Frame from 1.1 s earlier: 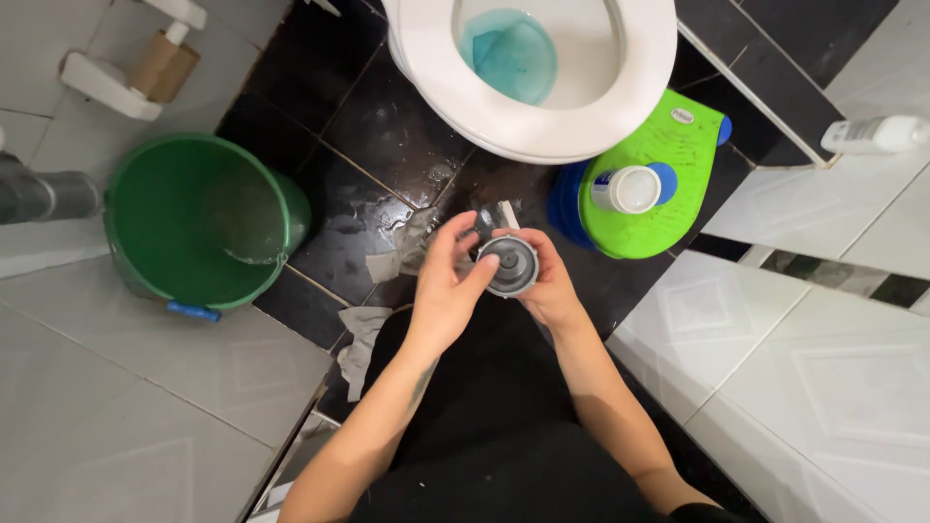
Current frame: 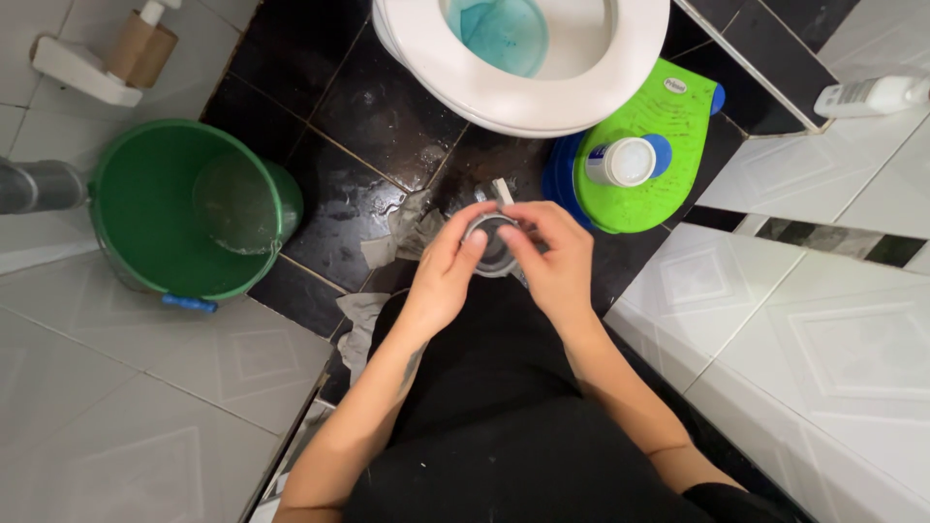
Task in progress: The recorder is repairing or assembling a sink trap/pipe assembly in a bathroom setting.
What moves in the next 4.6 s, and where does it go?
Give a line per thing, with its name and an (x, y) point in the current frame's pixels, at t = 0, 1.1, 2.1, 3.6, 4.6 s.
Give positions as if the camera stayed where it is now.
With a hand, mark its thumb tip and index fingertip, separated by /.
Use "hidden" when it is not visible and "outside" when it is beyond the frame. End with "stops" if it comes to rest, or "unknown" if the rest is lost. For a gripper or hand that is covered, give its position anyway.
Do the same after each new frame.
grey plastic sink trap cup: (493, 247) (447, 335) (416, 414) (449, 492) (445, 484)
grey rubber gasket ring: (493, 244) (478, 303) (497, 360) (498, 382) (495, 353)
left hand: (482, 234)/(487, 205) (460, 314)/(462, 320) (452, 383)/(447, 392) (477, 401)/(458, 438) (463, 387)/(480, 416)
right hand: (503, 231)/(510, 209) (509, 282)/(494, 281) (546, 330)/(566, 362) (512, 348)/(550, 369) (547, 322)/(535, 357)

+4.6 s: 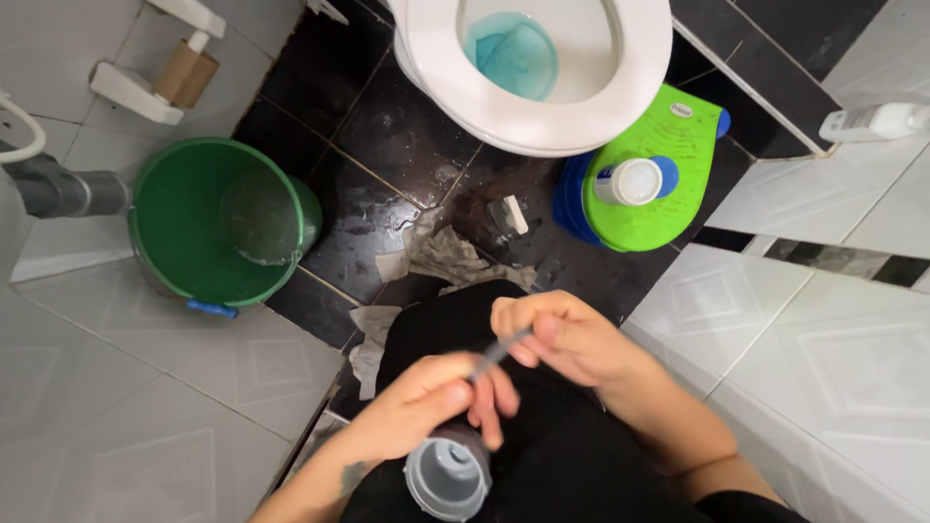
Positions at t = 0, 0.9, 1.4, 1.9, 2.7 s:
grey plastic sink trap cup: (448, 477) (459, 433) (470, 322) (460, 308) (467, 306)
grey rubber gasket ring: (498, 350) (489, 345) (474, 317) (465, 306) (466, 302)
left hand: (467, 382)/(483, 413) (459, 360)/(485, 352) (437, 331)/(462, 254) (438, 306)/(447, 248) (450, 297)/(449, 251)
right hand: (549, 319)/(538, 355) (518, 336)/(510, 346) (509, 324)/(505, 302) (494, 309)/(497, 294) (477, 288)/(482, 265)

